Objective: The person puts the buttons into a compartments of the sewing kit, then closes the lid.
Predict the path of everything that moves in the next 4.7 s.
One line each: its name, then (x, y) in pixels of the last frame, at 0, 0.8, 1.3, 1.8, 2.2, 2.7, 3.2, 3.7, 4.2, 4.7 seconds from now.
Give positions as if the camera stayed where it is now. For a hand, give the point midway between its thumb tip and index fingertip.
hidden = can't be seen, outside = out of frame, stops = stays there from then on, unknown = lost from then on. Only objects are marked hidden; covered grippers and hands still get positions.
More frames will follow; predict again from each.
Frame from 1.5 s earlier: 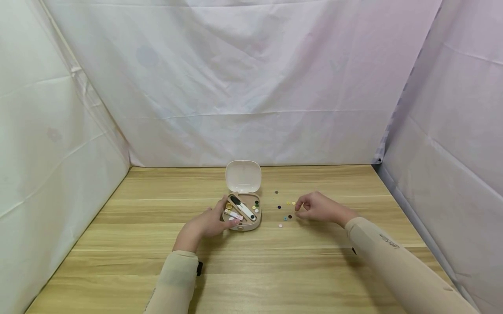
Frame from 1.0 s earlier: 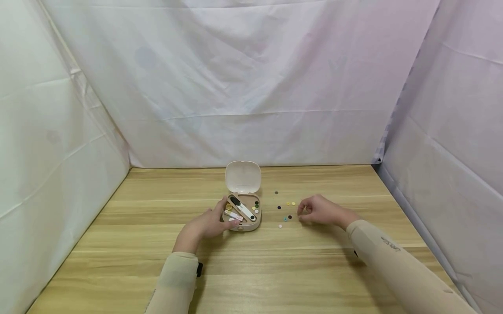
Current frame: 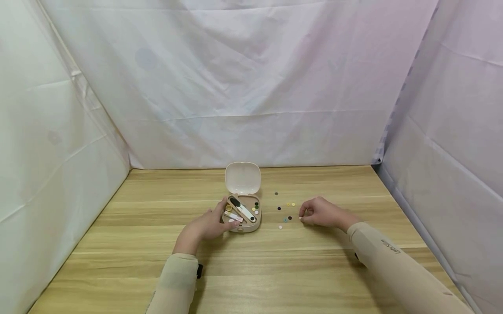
cream button: (300, 218) (297, 218) (291, 213) (287, 209) (281, 206) (275, 205) (266, 204) (256, 203) stops
right hand: (302, 222) (299, 221) (293, 216) (288, 212) (282, 209) (276, 207) (266, 207) (256, 207) stops

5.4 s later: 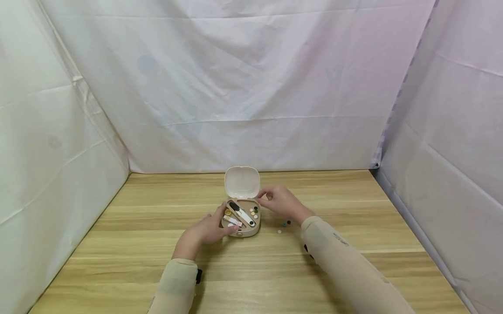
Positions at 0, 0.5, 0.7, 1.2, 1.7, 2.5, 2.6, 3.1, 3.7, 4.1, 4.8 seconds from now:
dark brown button: (288, 222) (288, 222) (288, 222) (288, 222) (288, 222) (289, 221) (289, 221) (290, 222) (288, 219) (282, 214) (270, 199)
right hand: (257, 201) (272, 191) (277, 198) (288, 214) (290, 219) (289, 224) (289, 225) (292, 229) (289, 226) (285, 217) (272, 201)

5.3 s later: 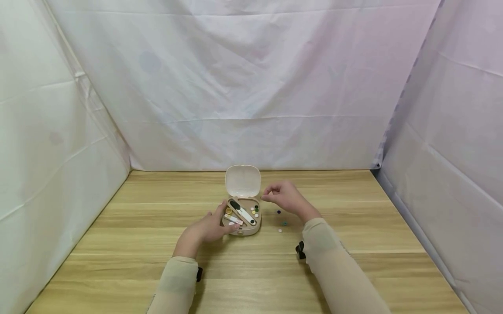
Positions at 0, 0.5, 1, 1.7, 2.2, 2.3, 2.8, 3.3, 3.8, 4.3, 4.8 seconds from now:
dark brown button: (263, 195) (255, 197) (253, 202) stops
right hand: (263, 199) (254, 200) (253, 206) (255, 205) (256, 202) (257, 203) (272, 214) (283, 223) (286, 227) (287, 227) (290, 230)

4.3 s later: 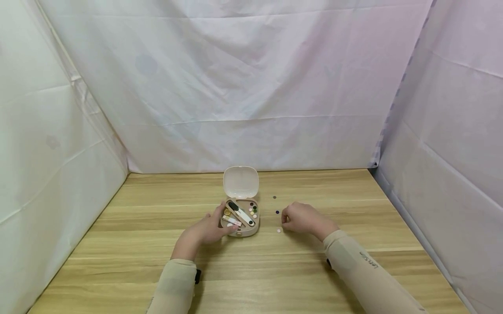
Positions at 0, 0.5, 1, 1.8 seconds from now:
teal button: (283, 222) (286, 224) (295, 238) (263, 203)
right hand: (286, 228) (289, 230) (297, 244) (263, 206)

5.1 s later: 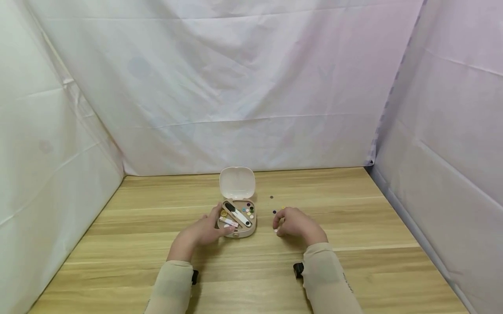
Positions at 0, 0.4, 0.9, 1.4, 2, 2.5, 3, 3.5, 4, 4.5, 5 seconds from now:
pale pink button: (275, 230) (276, 231) (276, 230) (273, 226) (259, 220) (259, 220) (258, 219) (261, 210) (250, 204) (244, 205) (244, 206)
right hand: (278, 234) (279, 235) (281, 234) (278, 232) (272, 218) (260, 222) (262, 224) (263, 213) (251, 208) (246, 209) (245, 209)

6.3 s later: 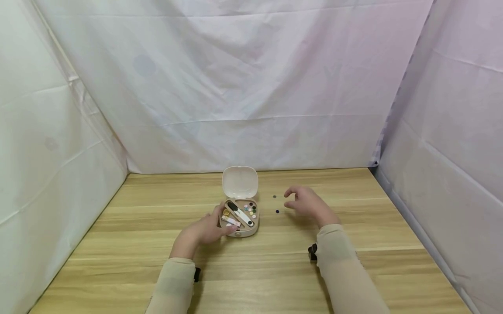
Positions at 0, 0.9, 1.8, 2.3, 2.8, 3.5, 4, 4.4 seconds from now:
yellow button: (292, 207) (292, 207) (290, 208) (283, 201) (271, 198) (260, 198) (253, 203) (251, 206)
right hand: (286, 202) (293, 210) (297, 213) (286, 204) (273, 201) (262, 201) (255, 207) (254, 210)

